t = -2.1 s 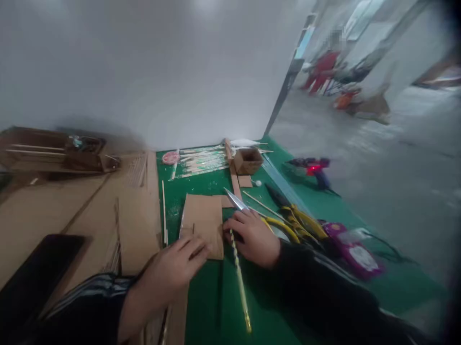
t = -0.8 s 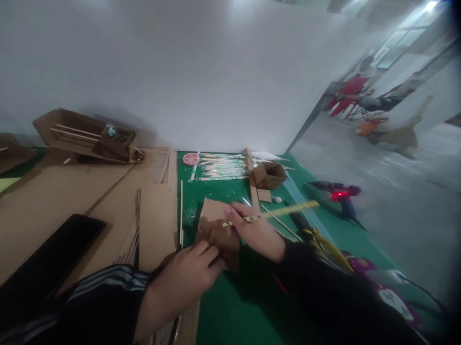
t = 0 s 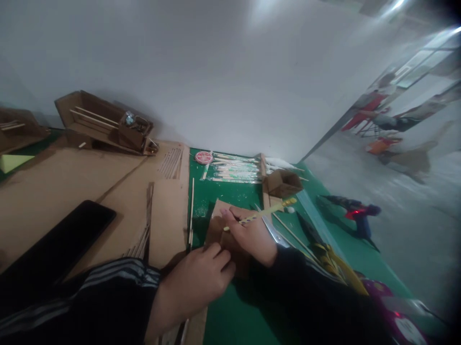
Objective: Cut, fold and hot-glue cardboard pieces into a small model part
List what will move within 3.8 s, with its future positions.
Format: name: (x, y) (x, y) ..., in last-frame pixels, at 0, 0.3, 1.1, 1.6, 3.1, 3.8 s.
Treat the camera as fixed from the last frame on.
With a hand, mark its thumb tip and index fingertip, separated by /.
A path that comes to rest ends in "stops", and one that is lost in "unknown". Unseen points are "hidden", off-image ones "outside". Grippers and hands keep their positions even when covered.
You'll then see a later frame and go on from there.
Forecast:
yellow patterned pencil: (260, 214) (256, 216) (257, 214) (259, 217) (297, 221) (268, 306)
red and yellow scissors: (275, 233) (275, 233) (275, 233) (275, 233) hidden (299, 257)
left hand: (223, 273)/(228, 268) (223, 273)/(226, 269) (223, 273)/(228, 267) (222, 272)/(230, 266) (221, 273)/(230, 267) (212, 248)/(208, 230)
right hand: (224, 209)/(236, 228) (221, 212)/(236, 231) (223, 211)/(235, 229) (222, 212)/(237, 230) (240, 206)/(242, 225) (299, 278)/(293, 265)

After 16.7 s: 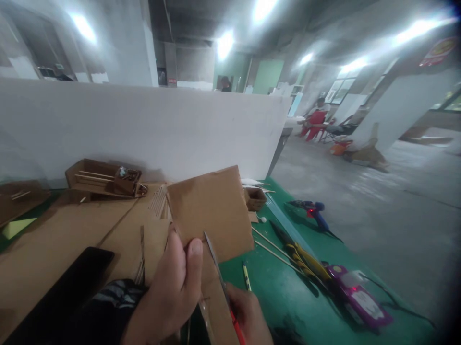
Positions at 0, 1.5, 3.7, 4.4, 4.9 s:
red and yellow scissors: (225, 289) (227, 279) hidden (230, 261) (231, 259)
long cardboard strip with wide end: (207, 264) (151, 226) (132, 212) (141, 221) (142, 220)
left hand: (195, 241)/(193, 238) (142, 184)/(145, 168) (187, 214)/(180, 199) (189, 216)/(182, 203) (191, 218)/(189, 215)
right hand: (203, 314)/(212, 317) (211, 284)/(214, 301) unknown

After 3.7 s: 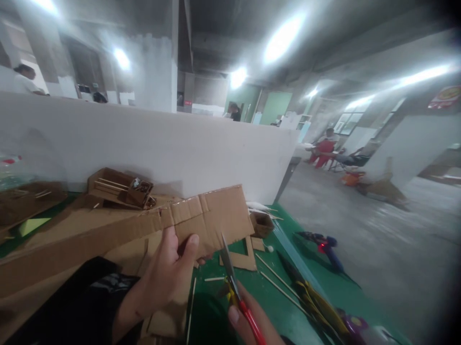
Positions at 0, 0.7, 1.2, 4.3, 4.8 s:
long cardboard strip with wide end: (148, 225) (154, 235) (154, 234) (157, 240) (157, 241)
left hand: (198, 234)/(191, 217) (199, 236)/(192, 221) (200, 238)/(197, 234) (203, 247)/(196, 242) (204, 247)/(197, 243)

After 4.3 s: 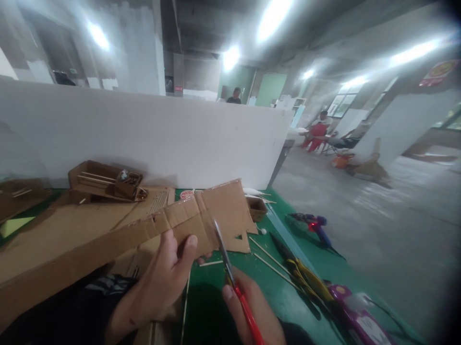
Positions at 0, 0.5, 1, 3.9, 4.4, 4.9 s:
red and yellow scissors: (231, 276) (231, 276) (231, 275) (253, 274) (271, 255) (292, 243)
long cardboard strip with wide end: (144, 232) (143, 233) (144, 234) (179, 216) (214, 233) (227, 213)
small rectangular cardboard piece: hidden hidden hidden (191, 249) (201, 262) (194, 251)
left hand: (193, 235)/(187, 231) (194, 235)/(187, 232) (195, 238)/(193, 234) (181, 214)/(184, 210) (200, 230)/(204, 238) (194, 225)/(195, 230)
right hand: (220, 286)/(215, 287) (220, 285)/(217, 293) (221, 278)/(220, 297) (238, 259)/(241, 269) (254, 268)/(240, 254) (264, 235)/(256, 237)

